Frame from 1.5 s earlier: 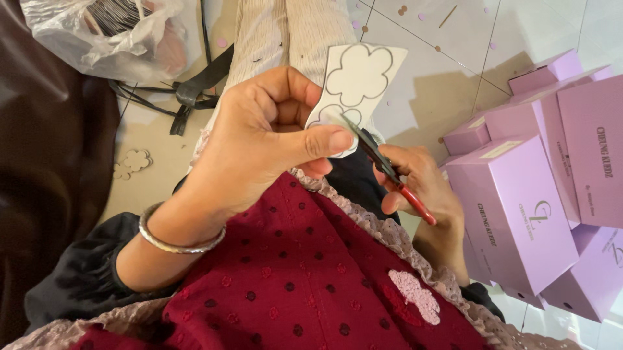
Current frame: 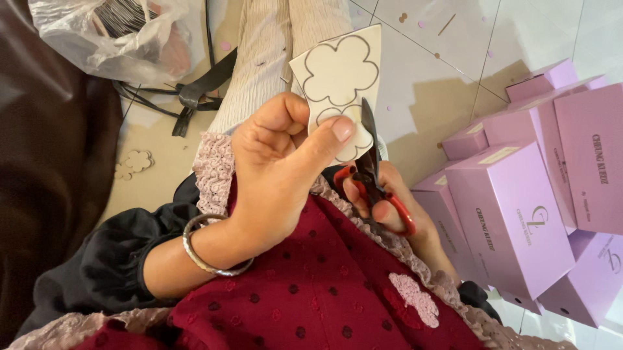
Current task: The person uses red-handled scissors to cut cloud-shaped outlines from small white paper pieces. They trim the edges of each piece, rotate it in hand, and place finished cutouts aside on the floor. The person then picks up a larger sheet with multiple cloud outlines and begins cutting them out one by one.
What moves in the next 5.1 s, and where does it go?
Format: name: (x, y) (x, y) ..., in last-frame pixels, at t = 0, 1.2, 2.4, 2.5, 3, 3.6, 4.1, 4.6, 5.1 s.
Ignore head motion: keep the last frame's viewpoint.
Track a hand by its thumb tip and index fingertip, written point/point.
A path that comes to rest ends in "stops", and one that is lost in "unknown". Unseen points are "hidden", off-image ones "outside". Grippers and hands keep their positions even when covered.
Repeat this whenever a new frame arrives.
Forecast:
red-handled scissors: (370, 177) (371, 177) (363, 179) (362, 179) (361, 179) (364, 179) (364, 182) (365, 187) (368, 192)
white paper piece with small cloud outline: (343, 105) (339, 119) (336, 117) (335, 120) (334, 123) (333, 123) (334, 126) (335, 126) (342, 132)
left hand: (342, 124)/(332, 126) (356, 139)/(352, 125) (353, 129)/(346, 114) (353, 129)/(345, 114) (348, 135)/(343, 121) (349, 135)/(342, 121) (351, 138)/(344, 120) (353, 140)/(347, 123) (358, 144)/(351, 127)
right hand: (392, 217)/(358, 197) (385, 214)/(356, 198) (369, 214)/(345, 194) (371, 215)/(344, 192) (370, 215)/(342, 191) (370, 214)/(352, 197) (375, 213)/(356, 201) (374, 216)/(346, 181) (374, 217)/(350, 189)

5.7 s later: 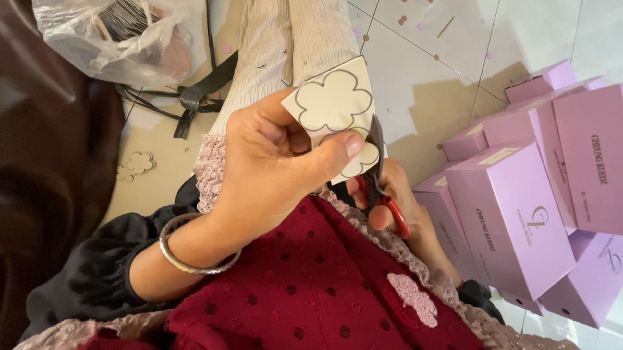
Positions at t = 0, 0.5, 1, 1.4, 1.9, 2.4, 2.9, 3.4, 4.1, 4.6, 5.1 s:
red-handled scissors: (375, 185) (384, 182) (387, 184) (387, 183) (387, 183) (385, 184) (392, 182) (400, 178) (383, 174) (389, 178) (390, 180)
white paper piece with small cloud outline: (341, 123) (355, 132) (356, 131) (365, 128) (369, 126) (371, 130) (369, 134) (367, 136) (372, 109) (359, 103) (358, 114)
left hand: (351, 142)/(351, 116) (355, 145)/(340, 137) (355, 145)/(336, 142) (352, 133)/(340, 129) (351, 131)/(345, 127) (352, 134)/(345, 130) (350, 131)/(338, 137) (351, 133)/(339, 139) (365, 136)/(360, 125) (349, 129)/(343, 131) (351, 131)/(342, 139)
right hand: (389, 222)/(359, 194) (401, 226)/(367, 191) (396, 225)/(375, 188) (396, 219)/(380, 191) (390, 212)/(377, 192) (384, 209)/(372, 196) (406, 206)/(383, 189) (408, 208)/(386, 181) (385, 203)/(368, 182) (397, 211)/(371, 184) (391, 216)/(377, 189)

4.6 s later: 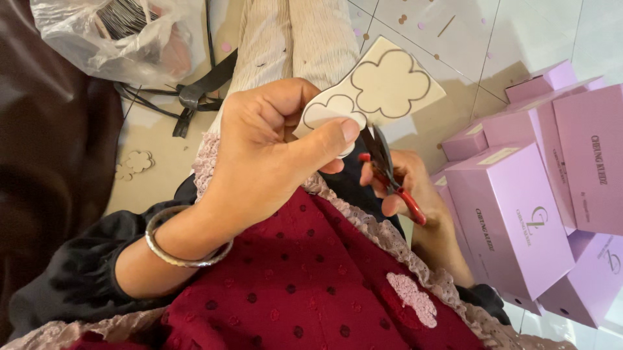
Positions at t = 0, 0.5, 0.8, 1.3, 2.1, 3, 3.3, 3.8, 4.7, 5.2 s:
red-handled scissors: (389, 178) (390, 180) (390, 181) (390, 181) (392, 190) (406, 192) (409, 189) (405, 189) (409, 193) (408, 194)
white paper piece with small cloud outline: (358, 103) (358, 114) (359, 113) (357, 112) (358, 120) (358, 139) (359, 135) (372, 121) (372, 138) (378, 136)
left hand: (348, 128)/(343, 131) (350, 131)/(342, 138) (352, 130)/(343, 136) (354, 129)/(342, 136) (347, 138)/(334, 143) (345, 152)/(327, 162) (350, 148)/(335, 157) (357, 134)/(353, 138) (357, 144)/(358, 140) (358, 146)/(358, 152)
right hand: (397, 211)/(371, 183) (391, 215)/(377, 188) (390, 214)/(382, 192) (394, 218)/(380, 193) (399, 229)/(379, 199) (406, 232)/(400, 205) (412, 234)/(402, 201) (398, 230)/(391, 197) (411, 229)/(388, 198) (410, 216)/(390, 205)

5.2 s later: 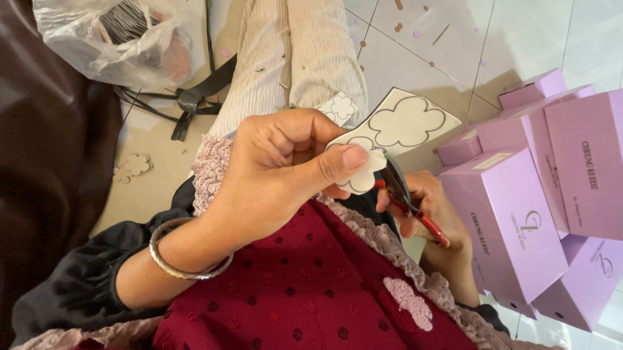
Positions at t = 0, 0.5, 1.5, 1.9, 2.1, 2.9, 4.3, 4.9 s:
red-handled scissors: (405, 199) (404, 198) (384, 196) (392, 196) (393, 197) (392, 198) (453, 205) (387, 201)
white paper piece with small cloud outline: (376, 143) (376, 150) (375, 137) (377, 141) (377, 145) (379, 146) (333, 102) (343, 121)
left hand: (356, 152)/(356, 158) (358, 158)/(358, 162) (356, 149)/(353, 152) (358, 150)/(354, 154) (358, 153)/(357, 156) (357, 152)/(361, 152) (331, 111)/(331, 88) (339, 125)/(348, 98)
right hand: (406, 222)/(387, 210) (401, 228)/(389, 211) (386, 225)/(368, 215) (392, 229)/(376, 212) (393, 230)/(382, 212) (393, 228)/(385, 211) (471, 230)/(402, 205) (404, 237)/(376, 224)

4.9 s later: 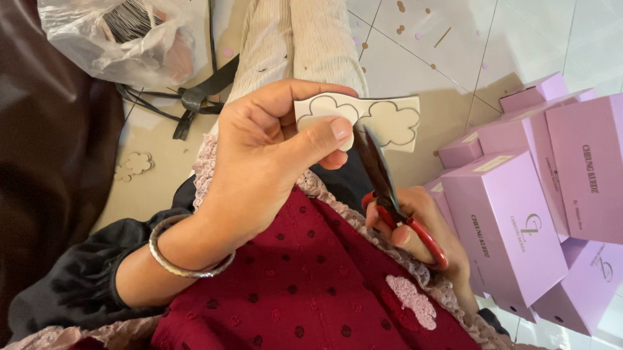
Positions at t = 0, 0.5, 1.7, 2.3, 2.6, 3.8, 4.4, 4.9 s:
red-handled scissors: (388, 201) (388, 197) (378, 191) (380, 189) (378, 186) (378, 193) (377, 193) (374, 189)
white paper piece with small cloud outline: (346, 121) (359, 141) (363, 146) (360, 142) (349, 139) (352, 143) (356, 142) (349, 141)
left hand: (342, 124)/(351, 98) (358, 146)/(365, 106) (368, 155)/(365, 97) (362, 146)/(361, 125) (356, 147)/(357, 111) (364, 155)/(370, 108) (368, 154)/(370, 106) (360, 153)/(358, 113)
right hand: (405, 237)/(376, 225) (405, 236)/(371, 220) (388, 228)/(366, 215) (395, 230)/(368, 211) (395, 230)/(371, 208) (387, 230)/(371, 214) (396, 232)/(369, 214) (389, 227)/(369, 218)

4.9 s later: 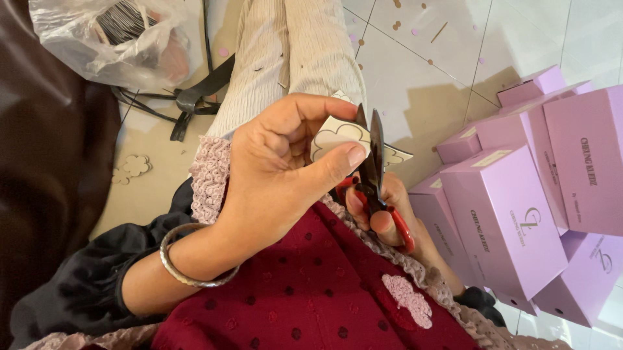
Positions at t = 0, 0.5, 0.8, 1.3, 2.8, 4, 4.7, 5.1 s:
red-handled scissors: (372, 187) (369, 184) (370, 183) (387, 174) (389, 192) (393, 195) (396, 194) (397, 192)
white paper piece with small cloud outline: (344, 141) (334, 134) (331, 131) (315, 121) (325, 115) (326, 123) (333, 126) (334, 127)
left hand: (356, 153)/(352, 112) (349, 146)/(348, 112) (344, 146)/(343, 110) (328, 132)/(334, 110) (335, 137)/(334, 100) (338, 140)/(335, 103) (344, 146)/(342, 109) (343, 148)/(342, 111)
right hand: (387, 225)/(367, 216) (390, 231)/(360, 216) (391, 224)/(364, 219) (409, 188)/(375, 212) (380, 243)/(379, 200) (379, 238)/(391, 203) (385, 238)/(388, 202) (380, 234)/(393, 200)

